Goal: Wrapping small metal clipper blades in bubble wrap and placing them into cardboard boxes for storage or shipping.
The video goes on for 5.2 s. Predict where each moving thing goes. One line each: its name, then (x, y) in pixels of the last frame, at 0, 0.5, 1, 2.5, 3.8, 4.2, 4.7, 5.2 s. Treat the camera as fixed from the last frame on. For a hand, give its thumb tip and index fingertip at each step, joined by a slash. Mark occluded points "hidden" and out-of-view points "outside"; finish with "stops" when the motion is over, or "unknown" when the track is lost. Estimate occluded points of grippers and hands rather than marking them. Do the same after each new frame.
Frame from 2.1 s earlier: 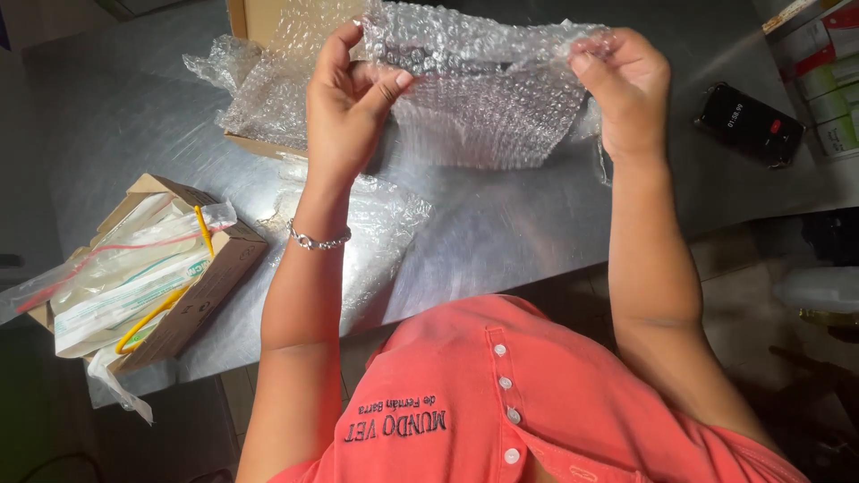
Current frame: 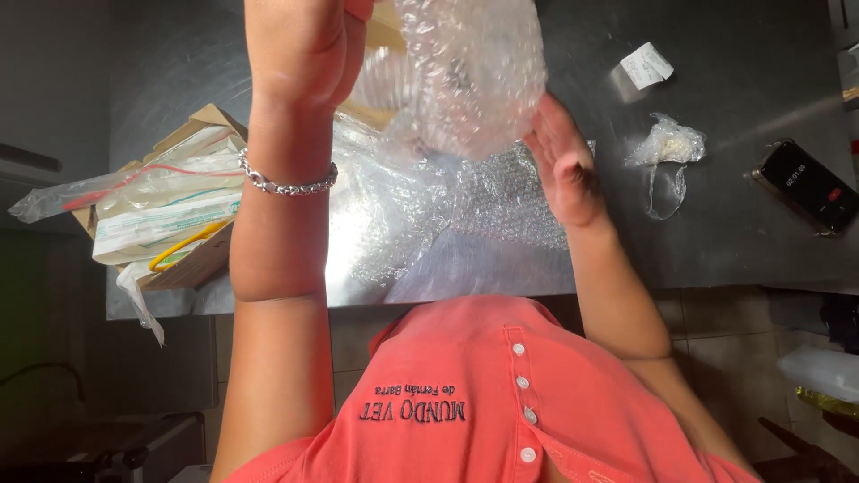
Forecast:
large bubble wrap sheet: (463, 74) (377, 79) (408, 94) (429, 131) (438, 172) (446, 195) (439, 192) (409, 198)
right hand: (573, 166)/(544, 96) (471, 98)/(501, 90) (556, 59)/(550, 49) (446, 150)/(446, 159) (438, 157)/(442, 157) (473, 145)/(475, 125) (479, 136)/(481, 143) (582, 111)/(592, 102)

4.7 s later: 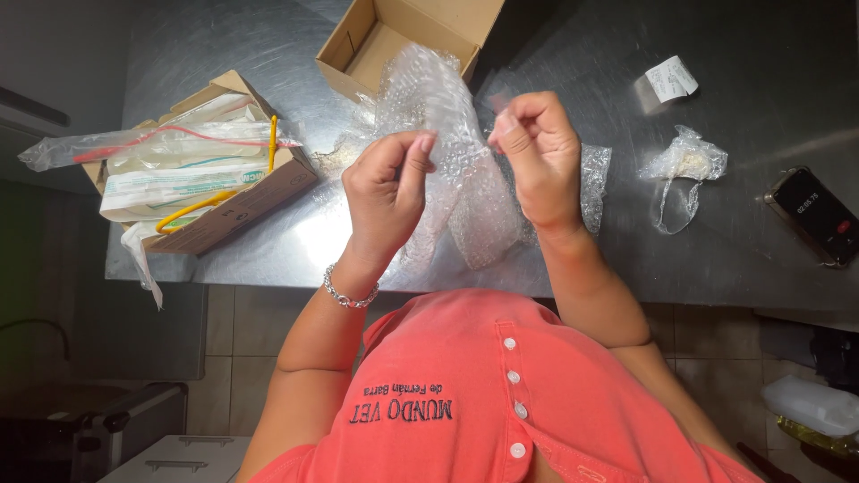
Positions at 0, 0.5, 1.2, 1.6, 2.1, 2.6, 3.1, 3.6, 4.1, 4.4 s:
large bubble wrap sheet: (456, 168) (423, 174) (483, 151) (387, 88) (379, 112) (330, 121) (412, 75) (474, 70) (486, 81) (482, 93)
crumpled wad of clear tape: (686, 160) (686, 160) (693, 148) (709, 147) stops
left hand: (428, 135)/(437, 144) (327, 118)/(345, 129) (429, 49)/(434, 75) (193, 2)/(207, 46) (245, 54)/(252, 66) (199, 82)/(204, 102) outside outside outside outside
right hand: (502, 115)/(503, 122) (607, 103)/(617, 94) (707, 161)/(702, 142) (713, 160)/(717, 164) (526, 197)/(532, 180) (459, 154)/(449, 161) (629, 19)/outside (670, 18)/(692, 24) unknown

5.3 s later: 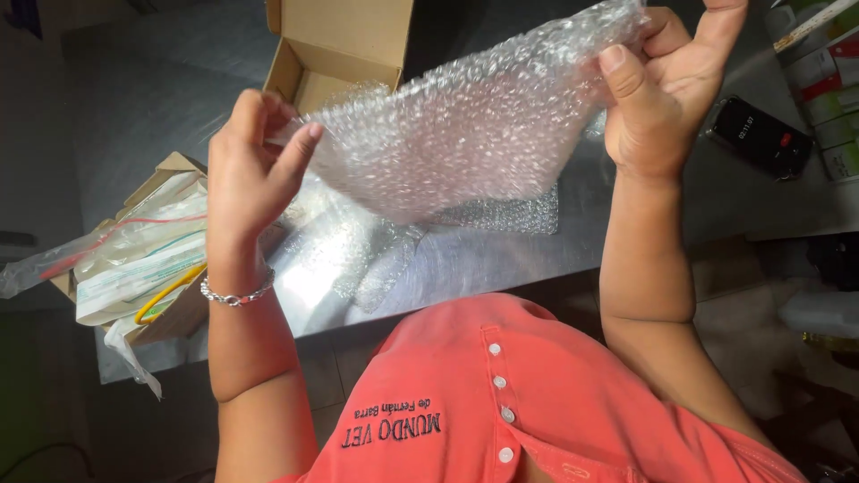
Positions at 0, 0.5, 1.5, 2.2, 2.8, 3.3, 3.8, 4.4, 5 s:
large bubble wrap sheet: (463, 134) (498, 199) (508, 146) (538, 119) (500, 156) (483, 149) stops
small bubble wrap sheet: (353, 117) (353, 117) (353, 117) (353, 117) (353, 117) (357, 141) (393, 187) (419, 151) (449, 183)
left hand: (313, 117)/(277, 129) (498, 118)/(504, 112) (451, 150)/(462, 97) (476, 102)/(464, 97) (444, 200)/(447, 196) (346, 161)/(307, 151) (352, 159)/(359, 155) (344, 139)/(342, 121) (385, 151)/(382, 155)
right hand: (610, 51)/outside (493, 144)/(538, 56) (655, 91)/(542, 72) (582, 101)/(594, 91) (539, 211)/(526, 208) (414, 163)/(416, 136) (472, 197)/(440, 183) (543, 178)/(511, 121) (504, 183)/(516, 170)

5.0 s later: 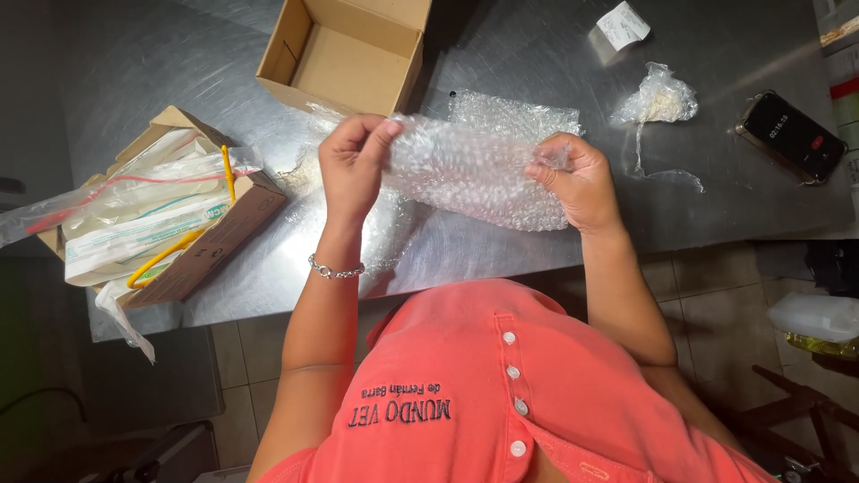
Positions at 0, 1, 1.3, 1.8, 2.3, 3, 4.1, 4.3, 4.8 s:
small bubble wrap sheet: (470, 168) (510, 150) (484, 149) (497, 156) hidden hidden hidden hidden hidden
clear bubble wrap piece: (376, 228) (376, 228) (376, 228) (293, 204) (391, 210) (477, 174) (535, 139) (537, 146) (522, 141)
left hand: (402, 126)/(398, 129) (510, 180)/(506, 140) (441, 187)/(423, 157) (375, 259)/(342, 235) (363, 206)/(367, 168) (414, 185)/(418, 186) (453, 94)/(461, 75) (487, 130)/(483, 83) (534, 235)/(534, 151)
right hand: (523, 169)/(538, 156) (552, 144)/(563, 120) (504, 143)/(512, 129) (377, 180)/(378, 164) (513, 140)/(495, 116) (542, 174)/(534, 162) (579, 140)/(590, 118) (576, 149)/(606, 124) (539, 161)/(555, 153)

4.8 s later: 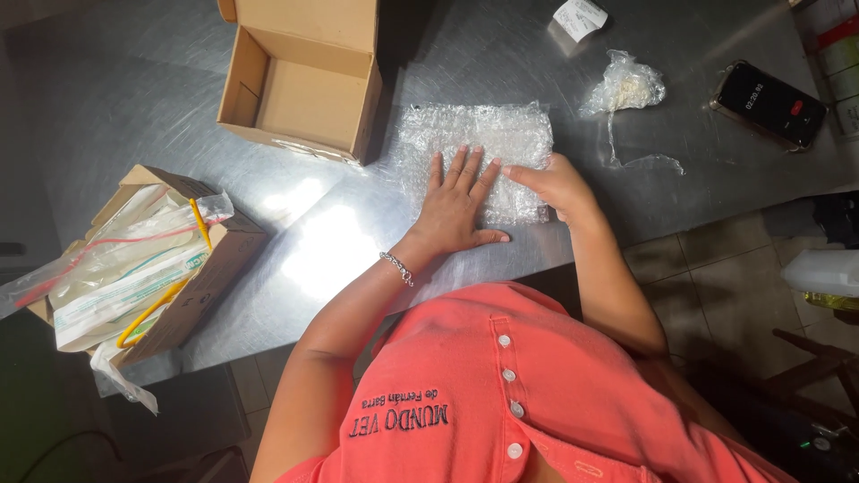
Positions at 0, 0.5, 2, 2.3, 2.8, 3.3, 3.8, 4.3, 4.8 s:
clear bubble wrap piece: (476, 161) (500, 131) (358, 134) (366, 150) (358, 172) (358, 172) hidden hidden hidden
lidded cardboard box with label: (302, 91) (297, 97) (366, 134) (366, 134) (366, 140) (370, 159) (376, 162) stops
crumpled wad of clear tape: (624, 89) (624, 89) (624, 89) (624, 89) (624, 89) (624, 89) (624, 89) (611, 88) (368, 201)
left hand: (511, 244)/(500, 160) (333, 155)/(315, 142) (377, 172)/(356, 110) (363, 174)/(357, 129) (317, 116)/(280, 96) (196, 151)/(268, 134) (327, 173)/(293, 151) (305, 193)/(273, 177) (312, 181)/(344, 152)
right hand: (508, 169)/(525, 157) (568, 141)/(587, 97) (395, 157)/(374, 113) (403, 160)/(379, 138) (426, 52)/(438, 30) (482, 59)/(444, 90) (437, 143)/(451, 102) (598, 98)/(612, 75) (347, 233)/(358, 204)

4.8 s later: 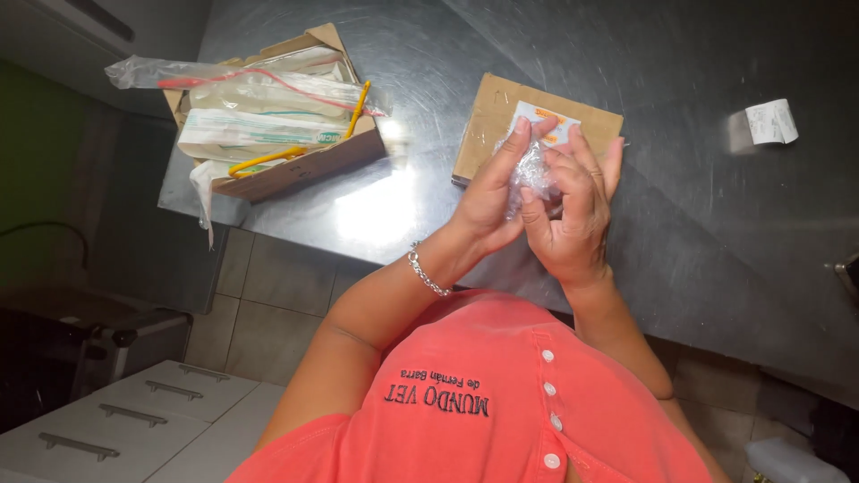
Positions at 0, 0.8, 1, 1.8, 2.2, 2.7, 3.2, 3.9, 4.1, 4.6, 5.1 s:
crumpled wad of clear tape: (532, 172) hidden hidden (666, 245) (700, 209) (709, 207) (686, 232) hidden hidden hidden hidden
white paper slip: (770, 122) (770, 122) (770, 122) (770, 122) (770, 122) (770, 122) (770, 122) (770, 122) (770, 122) (770, 122) outside
left hand: (525, 126)/(554, 117) (542, 219)/(561, 231) (612, 273)/(631, 275) (630, 242)/(640, 218) (659, 237)/(644, 194) (675, 206)/(673, 189) (610, 150)/(613, 145) (615, 142)/(606, 140) (596, 143)/(585, 141) (533, 234)/(523, 237) (429, 274)/(405, 291)
right hand: (528, 190)/(550, 170) (537, 262)/(530, 243) (670, 280)/(615, 300) (607, 277)/(679, 225) (642, 246)/(704, 206) (674, 219)/(717, 202) (683, 224)/(689, 247) (606, 174)/(597, 172) (596, 144)/(583, 144) (468, 85)/(455, 69) outside

